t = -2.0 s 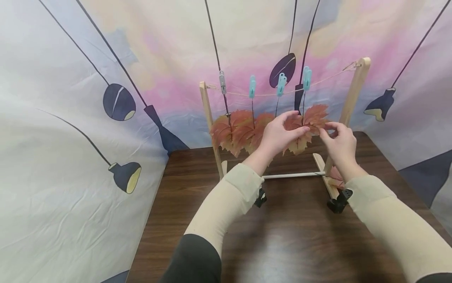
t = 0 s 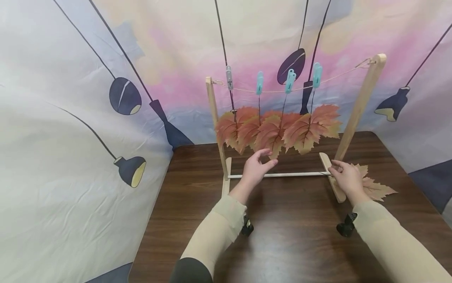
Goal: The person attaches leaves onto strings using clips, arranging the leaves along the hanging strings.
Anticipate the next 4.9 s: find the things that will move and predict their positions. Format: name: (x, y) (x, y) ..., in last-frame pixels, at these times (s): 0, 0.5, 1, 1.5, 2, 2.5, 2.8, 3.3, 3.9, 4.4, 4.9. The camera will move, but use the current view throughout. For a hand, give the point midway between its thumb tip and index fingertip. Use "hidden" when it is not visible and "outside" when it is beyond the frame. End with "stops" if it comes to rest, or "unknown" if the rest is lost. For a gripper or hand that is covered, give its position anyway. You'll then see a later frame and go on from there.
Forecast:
orange maple leaf: (370, 186) (370, 186) (370, 186) (370, 186) (370, 186) (370, 186) (370, 186) (362, 184) (360, 182) (361, 186) (363, 191)
left hand: (269, 156) (263, 163) (260, 173) (254, 180) (252, 181) (243, 184) (235, 188) (226, 197) (222, 212) (223, 221) (225, 224)
right hand: (327, 164) (326, 169) (325, 174) (322, 177) (323, 182) (324, 185) (325, 187) (325, 190) (323, 192) (324, 194) (321, 184)

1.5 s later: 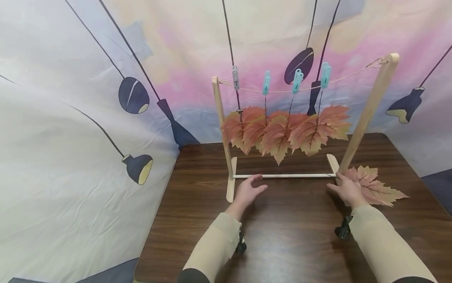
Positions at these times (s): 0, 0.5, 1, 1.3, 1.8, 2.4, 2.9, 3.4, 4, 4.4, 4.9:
orange maple leaf: (374, 188) (374, 188) (374, 188) (374, 188) (371, 187) (369, 186) (370, 190) (372, 195) (365, 192) (351, 198) (348, 191)
gray clothespin: hidden hidden hidden (228, 225) (228, 225) (228, 225) (228, 225) (228, 220) (230, 211) (234, 198) (238, 190)
left hand: (259, 181) (257, 182) (248, 184) (240, 188) (231, 197) (227, 212) (228, 221) (229, 224) (230, 212) (232, 198) (235, 191)
right hand: (329, 179) (330, 184) (331, 188) (332, 190) (332, 193) (330, 195) (331, 197) (329, 186) (329, 172) (334, 163) (339, 156)

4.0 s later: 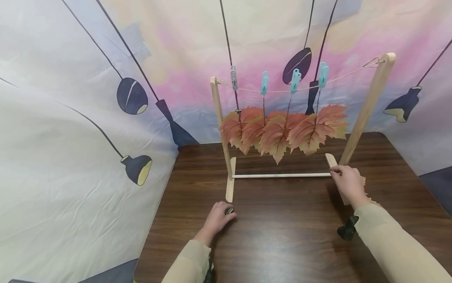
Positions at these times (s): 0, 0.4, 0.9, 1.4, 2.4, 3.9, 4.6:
orange maple leaf: (363, 191) (349, 197) (345, 190) (346, 184) (341, 167) (342, 145) (342, 142)
gray clothespin: (230, 211) (233, 197) (237, 190) (240, 180) (256, 160) (270, 134) (274, 116)
left hand: (229, 212) (232, 198) (235, 191) (239, 181) (252, 155) (266, 129) (270, 111)
right hand: (327, 171) (332, 162) (337, 156) (342, 148) (344, 132) (345, 106) (347, 100)

